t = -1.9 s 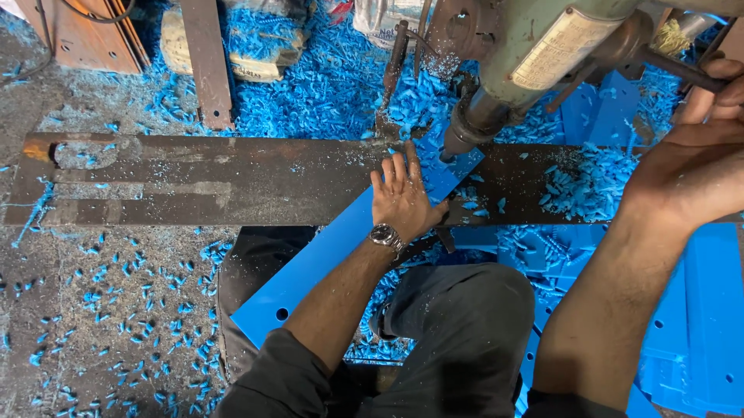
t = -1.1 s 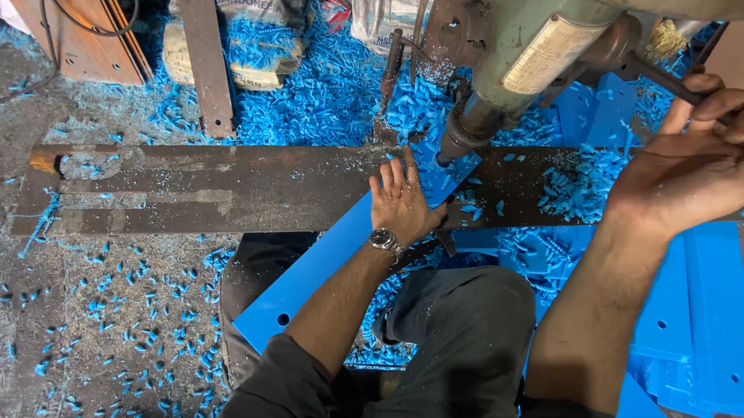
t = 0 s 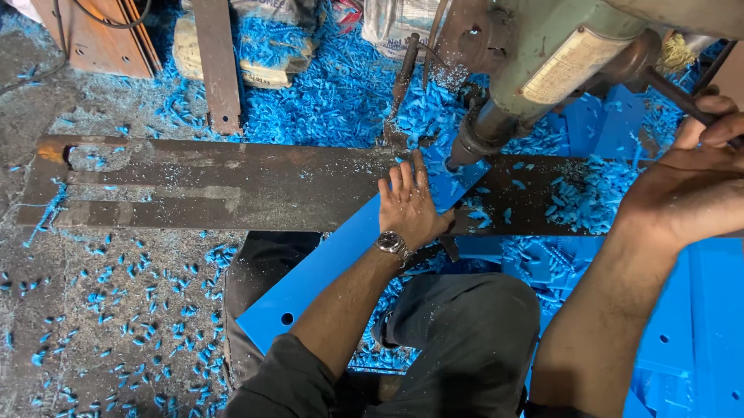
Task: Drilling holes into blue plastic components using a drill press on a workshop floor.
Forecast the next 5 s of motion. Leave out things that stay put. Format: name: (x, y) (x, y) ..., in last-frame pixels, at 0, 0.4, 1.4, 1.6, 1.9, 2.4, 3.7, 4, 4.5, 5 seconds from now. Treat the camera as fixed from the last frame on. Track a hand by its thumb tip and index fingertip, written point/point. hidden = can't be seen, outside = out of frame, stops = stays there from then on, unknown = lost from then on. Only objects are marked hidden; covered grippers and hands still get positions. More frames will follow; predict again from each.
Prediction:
long blue plastic plate with two holes: (362, 248) (363, 250) (363, 250) (363, 251) (362, 251) (356, 272) (341, 327) (338, 341) (340, 345) (341, 350)
metal drill press feed handle: (679, 95) (677, 93) (685, 74) (686, 70) (669, 81) (618, 131) stops
left hand: (454, 217)/(411, 152) (455, 216)/(411, 151) (455, 213)/(411, 148) (453, 215)/(409, 150) (453, 216)/(409, 151) (447, 251)/(405, 181) (430, 307)/(395, 238) (407, 339)/(374, 266) (394, 347)/(358, 280) (391, 359)/(362, 287)

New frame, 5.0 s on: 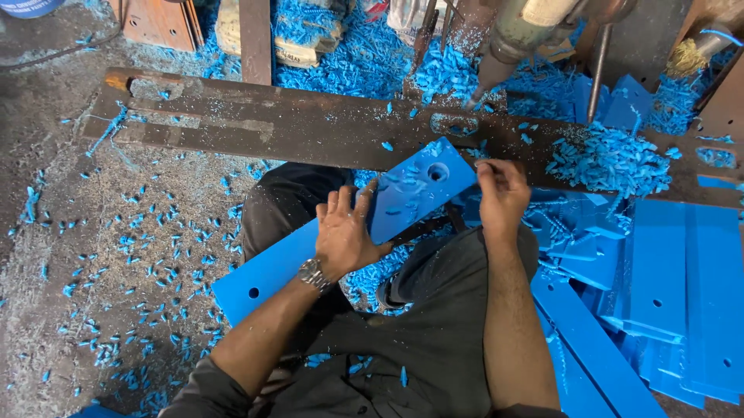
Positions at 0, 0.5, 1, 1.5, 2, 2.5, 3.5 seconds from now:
long blue plastic plate with two holes: (346, 232) (275, 116) (305, 182) (355, 228) (354, 224) (369, 172) (367, 157)
metal drill press feed handle: (599, 72) (599, 72) (599, 72) (599, 72) (599, 72) (599, 72) (678, 43)
left hand: (389, 248)/(369, 175) (325, 140)/(190, 54) (274, 166)/(278, 159) (407, 311)/(404, 275) (392, 250)/(399, 183) (423, 180)/(410, 116) (447, 145)/(418, 80)
right hand: (483, 167)/(483, 165) (468, 180)/(468, 175) (447, 233)/(447, 201) (484, 178)/(483, 176) (504, 176)/(514, 173) (532, 162)/(537, 159) (718, 79)/(708, 46)

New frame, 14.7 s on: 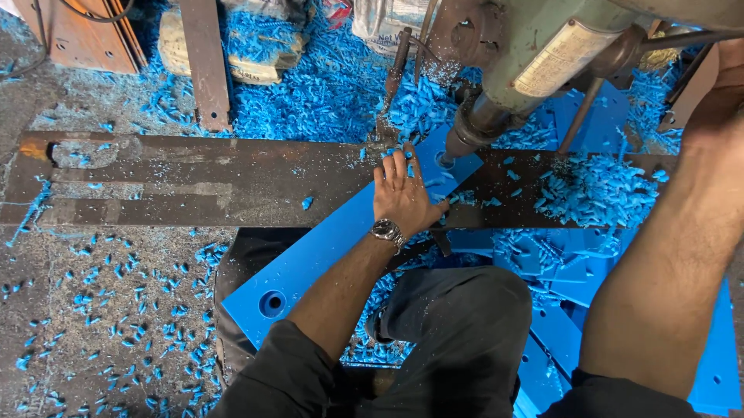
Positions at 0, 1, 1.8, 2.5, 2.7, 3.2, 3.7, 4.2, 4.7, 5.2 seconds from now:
metal drill press feed handle: hidden (691, 51) (686, 54) (687, 60) (681, 61) (681, 64) (680, 69) (678, 73) stops

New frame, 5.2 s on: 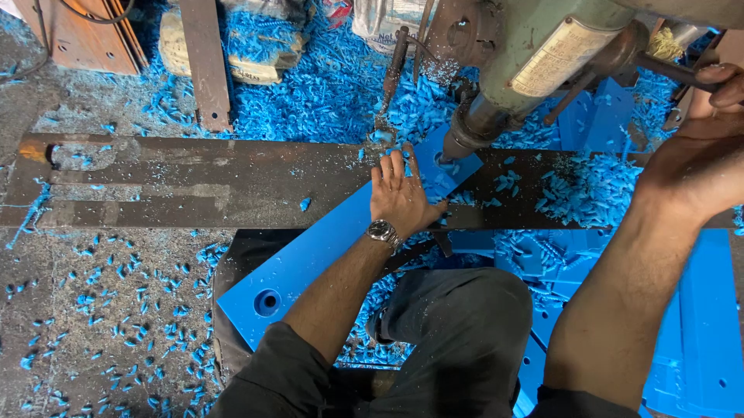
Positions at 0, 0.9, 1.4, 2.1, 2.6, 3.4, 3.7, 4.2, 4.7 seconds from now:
metal drill press feed handle: (677, 73) (679, 75) (673, 76) (670, 82) (669, 84) (670, 85) (665, 84) (665, 89) (663, 83)
right hand: outside/(716, 123) outside/(713, 128) outside/(715, 124) outside/(707, 136) outside/(714, 136) outside/(702, 142) stops

